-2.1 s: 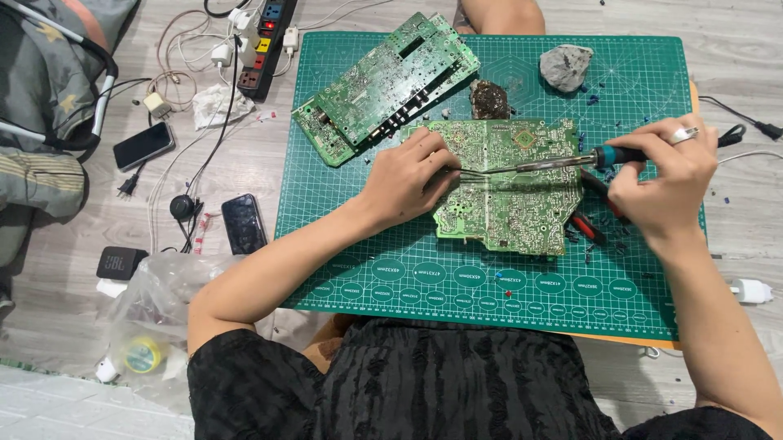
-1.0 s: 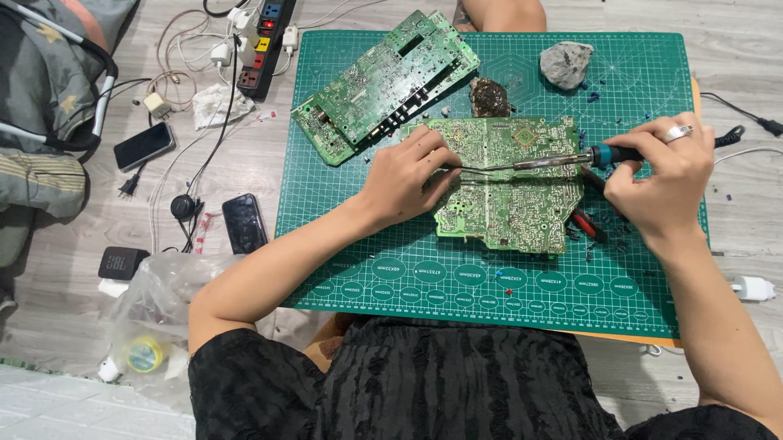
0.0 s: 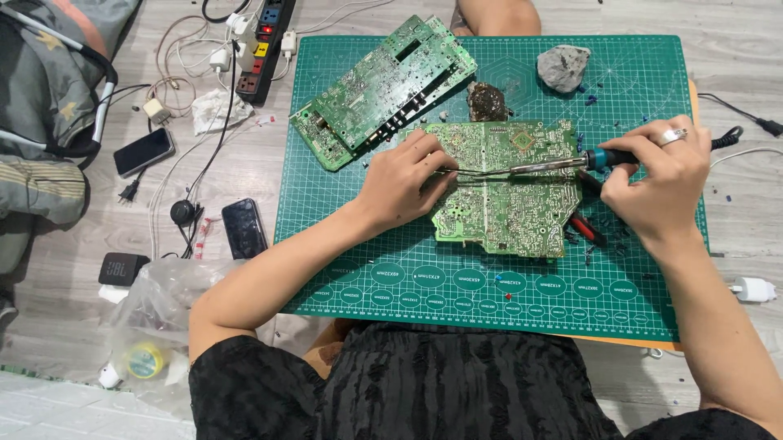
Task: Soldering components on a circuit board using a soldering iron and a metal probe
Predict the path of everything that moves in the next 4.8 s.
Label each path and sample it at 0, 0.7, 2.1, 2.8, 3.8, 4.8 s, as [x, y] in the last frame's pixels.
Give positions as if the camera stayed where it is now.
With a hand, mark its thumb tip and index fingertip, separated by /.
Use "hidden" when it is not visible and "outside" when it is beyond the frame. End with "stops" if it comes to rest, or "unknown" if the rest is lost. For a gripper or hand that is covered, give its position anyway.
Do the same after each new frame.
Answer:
soldering iron with teal and black handle: [587, 160] [605, 157] stops
right hand: [631, 160]/[607, 150] [646, 144]/[621, 138] [635, 150]/[616, 138] [631, 150]/[611, 140] [633, 154]/[615, 141] [630, 160]/[614, 143]

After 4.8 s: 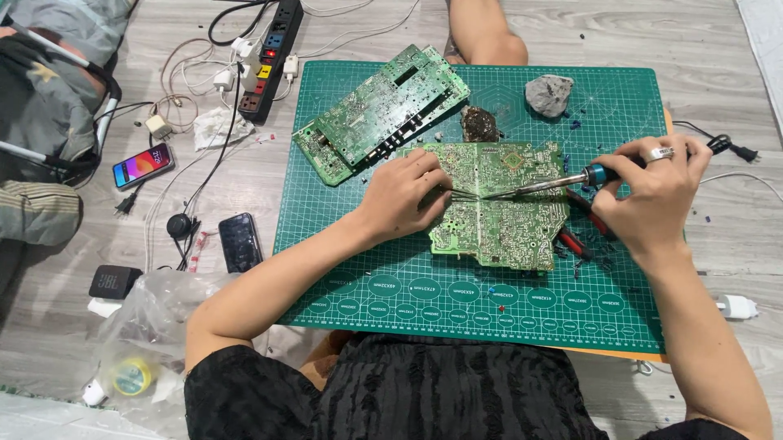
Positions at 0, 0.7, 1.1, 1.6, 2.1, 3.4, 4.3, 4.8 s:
right hand: [613, 177]/[597, 162] [613, 176]/[598, 162] [614, 178]/[594, 165] [617, 176]/[598, 164] [617, 174]/[598, 161] [616, 176]/[597, 162] [618, 174]/[597, 160] [601, 184]/[581, 168]

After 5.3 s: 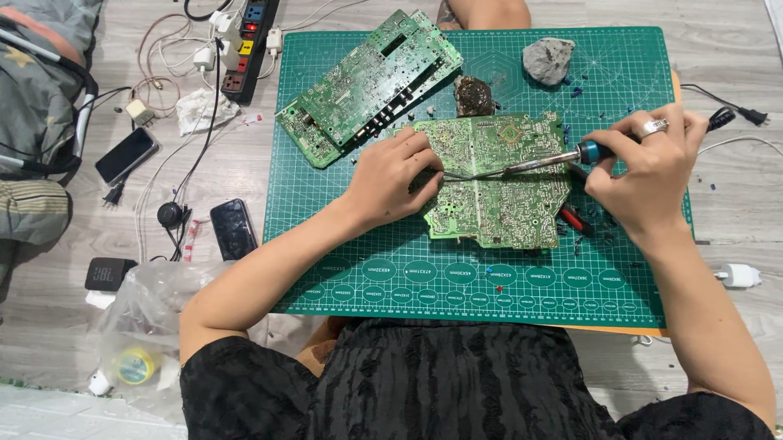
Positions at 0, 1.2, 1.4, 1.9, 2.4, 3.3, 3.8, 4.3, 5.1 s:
left hand: [438, 171]/[433, 167] [437, 172]/[432, 168] [436, 172]/[431, 168] [436, 171]/[431, 170] [432, 171]/[423, 168] [423, 170]/[416, 171] [429, 169]/[424, 168] [431, 167]/[427, 170] [434, 170]/[433, 170]

